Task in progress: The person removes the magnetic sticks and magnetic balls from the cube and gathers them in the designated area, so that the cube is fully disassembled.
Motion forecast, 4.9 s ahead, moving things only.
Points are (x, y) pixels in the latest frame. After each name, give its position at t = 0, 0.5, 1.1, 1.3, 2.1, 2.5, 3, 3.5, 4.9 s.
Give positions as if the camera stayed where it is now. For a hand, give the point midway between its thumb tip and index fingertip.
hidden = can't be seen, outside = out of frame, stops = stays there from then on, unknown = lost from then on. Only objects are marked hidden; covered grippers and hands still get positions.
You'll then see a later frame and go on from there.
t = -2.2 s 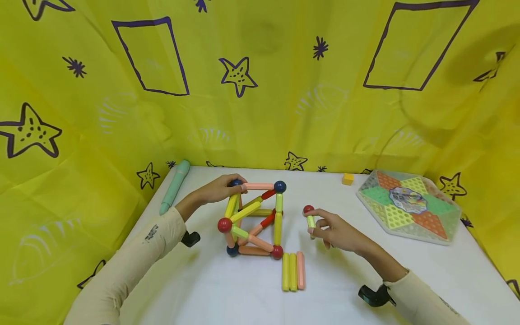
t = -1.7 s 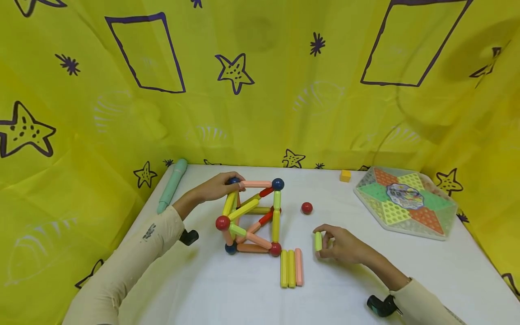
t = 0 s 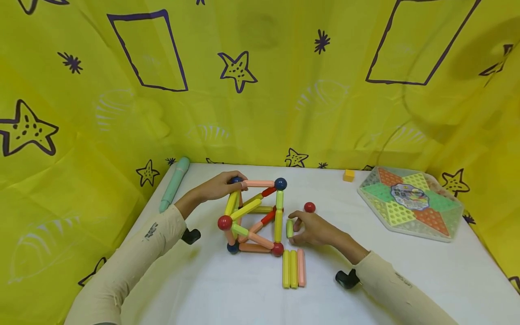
long pink magnetic stick: (261, 240) (261, 240) (254, 237) (254, 236) (253, 237) (254, 236) (261, 233) (278, 239) (284, 233)
right hand: (293, 231) (293, 232) (252, 237) (251, 238) (251, 240) (251, 239) (257, 236) (278, 248) (284, 245)

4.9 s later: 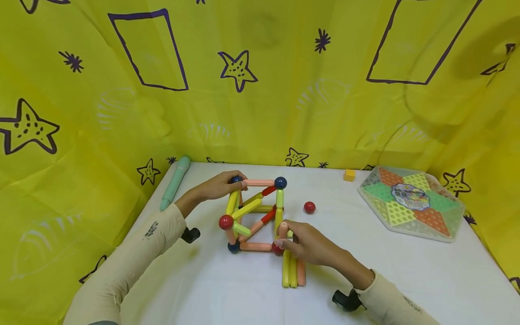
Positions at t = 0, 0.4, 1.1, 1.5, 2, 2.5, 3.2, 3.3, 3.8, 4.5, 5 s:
long pink magnetic stick: (283, 232) (298, 232) (313, 273) (310, 269) (309, 265) (299, 264) stops
short light green magnetic stick: (242, 229) (242, 229) (242, 229) (242, 229) (242, 229) (242, 229) (236, 224) (236, 224) (235, 224) (235, 226) (275, 228)
right hand: (284, 245) (293, 230) (312, 257) (309, 254) (309, 266) (306, 247) (241, 229) (238, 228) (229, 230) (231, 234) (273, 235)

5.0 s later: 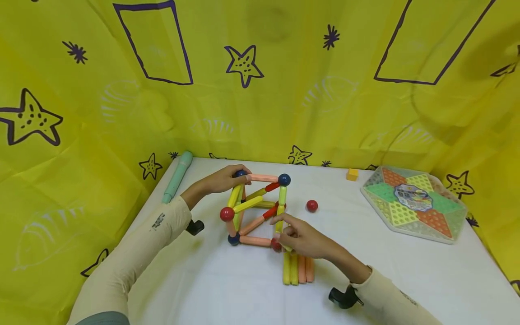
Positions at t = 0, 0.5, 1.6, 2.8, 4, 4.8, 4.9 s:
short light green magnetic stick: (279, 226) (307, 227) (298, 226) (296, 230) stops
long yellow magnetic stick: (248, 204) (248, 204) (248, 204) (248, 204) (243, 208) (249, 213) (256, 215)
right hand: (276, 233) (304, 228) (294, 230) (257, 205) (238, 216) (246, 221) (252, 222)

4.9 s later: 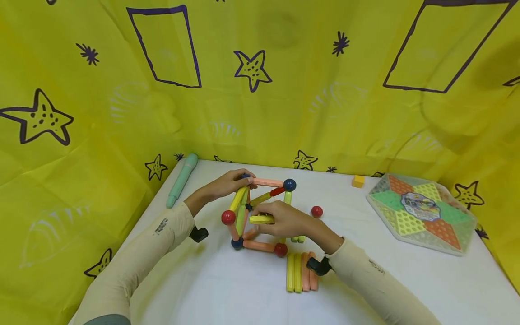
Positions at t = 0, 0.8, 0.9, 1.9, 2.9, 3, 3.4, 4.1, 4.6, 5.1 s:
long yellow magnetic stick: (261, 219) (329, 270) (325, 271) (321, 273) stops
right hand: (257, 226) (324, 257) (322, 259) (319, 257) (287, 214) (287, 214) (289, 213) (292, 215) (289, 240) (283, 248)

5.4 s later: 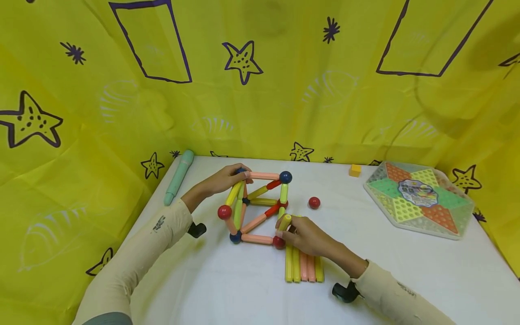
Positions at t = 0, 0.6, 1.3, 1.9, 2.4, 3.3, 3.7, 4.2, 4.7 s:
long yellow magnetic stick: (284, 225) (322, 244) (325, 265) stops
short light green magnetic stick: (284, 193) (284, 193) (284, 193) (284, 193) (284, 193) (295, 185) (296, 185) (299, 185) (301, 189)
right hand: (281, 233) (318, 236) (323, 250) (322, 212) (289, 185) (293, 179) (294, 182) (294, 183) (299, 186)

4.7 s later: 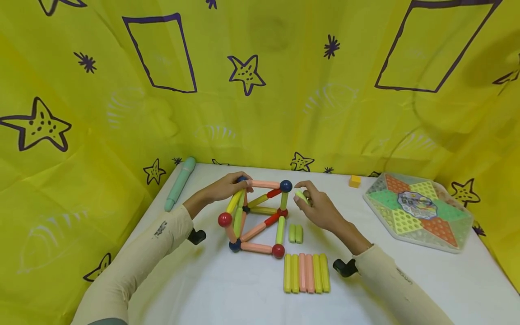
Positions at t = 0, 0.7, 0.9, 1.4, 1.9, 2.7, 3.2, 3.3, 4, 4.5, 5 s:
short light green magnetic stick: (301, 197) (314, 234) (312, 234) (307, 233) stops
right hand: (299, 195) (312, 237) (311, 238) (307, 236) (306, 235) (300, 218) (287, 195) (288, 195) (288, 194) (292, 194) (291, 205)

